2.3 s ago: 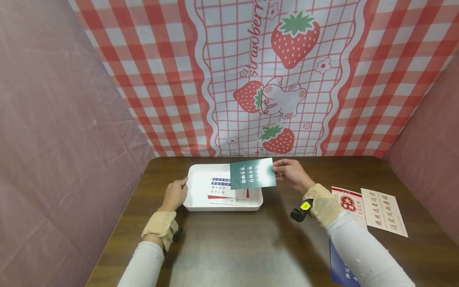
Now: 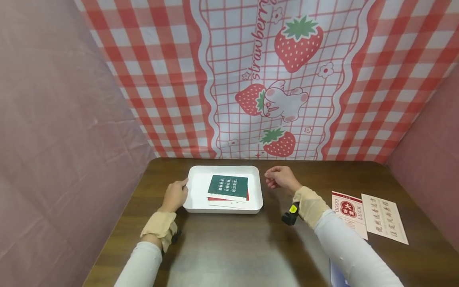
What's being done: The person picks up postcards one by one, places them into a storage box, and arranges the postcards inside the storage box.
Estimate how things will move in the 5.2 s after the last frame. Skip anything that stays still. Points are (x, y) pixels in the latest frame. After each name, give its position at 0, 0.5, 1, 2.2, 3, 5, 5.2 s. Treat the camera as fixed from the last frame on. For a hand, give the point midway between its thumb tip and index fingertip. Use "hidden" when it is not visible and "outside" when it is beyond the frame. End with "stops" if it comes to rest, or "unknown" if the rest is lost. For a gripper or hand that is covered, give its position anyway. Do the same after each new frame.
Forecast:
right hand: (269, 174) (271, 177) (282, 179) (308, 184) (323, 188) (342, 202) unknown

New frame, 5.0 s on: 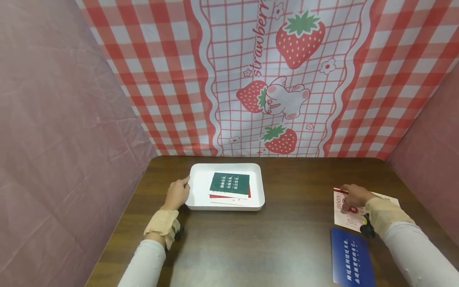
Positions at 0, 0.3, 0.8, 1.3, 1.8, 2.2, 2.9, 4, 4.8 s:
cream and red Good Luck postcard: (349, 212) (349, 212) (348, 212) (347, 213) (348, 213) (347, 212) (346, 208) (336, 204) (322, 198)

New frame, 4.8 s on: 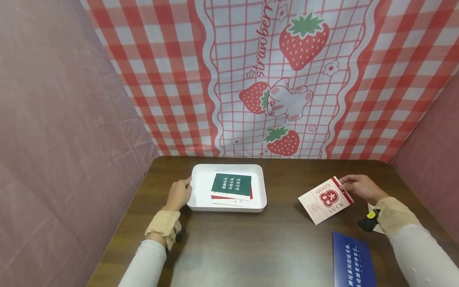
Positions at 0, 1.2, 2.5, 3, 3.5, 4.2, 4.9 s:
cream and red Good Luck postcard: (326, 200) (316, 189) (308, 182) (303, 179) (299, 176) (289, 174) (280, 174)
right hand: (342, 184) (336, 178) (328, 173) (323, 171) (319, 168) (309, 168) (299, 167)

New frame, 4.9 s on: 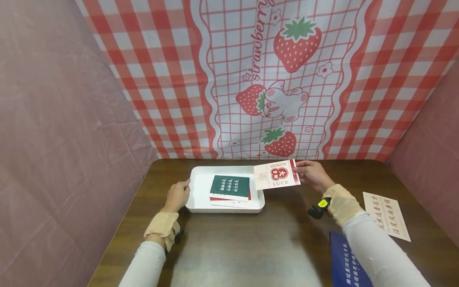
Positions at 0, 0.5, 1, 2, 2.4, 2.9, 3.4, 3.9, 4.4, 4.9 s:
cream and red Good Luck postcard: (277, 175) (264, 175) (253, 177) (238, 187) (235, 188) stops
right hand: (296, 168) (284, 169) (273, 170) (259, 176) (259, 179) (266, 176) (276, 173) (285, 175) (290, 174) (292, 175)

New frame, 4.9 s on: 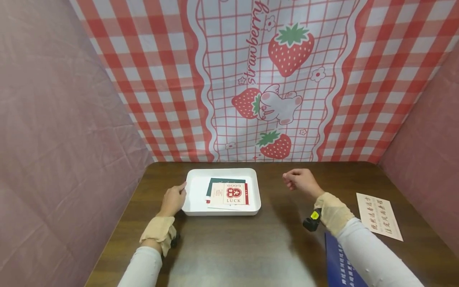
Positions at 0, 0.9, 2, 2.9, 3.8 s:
right hand: (287, 176) (296, 182) (309, 196) (319, 210) (332, 231)

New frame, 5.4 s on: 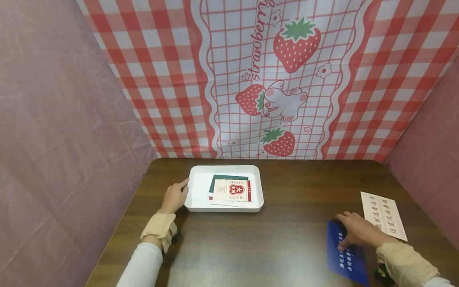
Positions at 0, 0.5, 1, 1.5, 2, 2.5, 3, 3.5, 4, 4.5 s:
dark blue postcard: (346, 253) (347, 252) (346, 250) (346, 247) (344, 247) (346, 244) stops

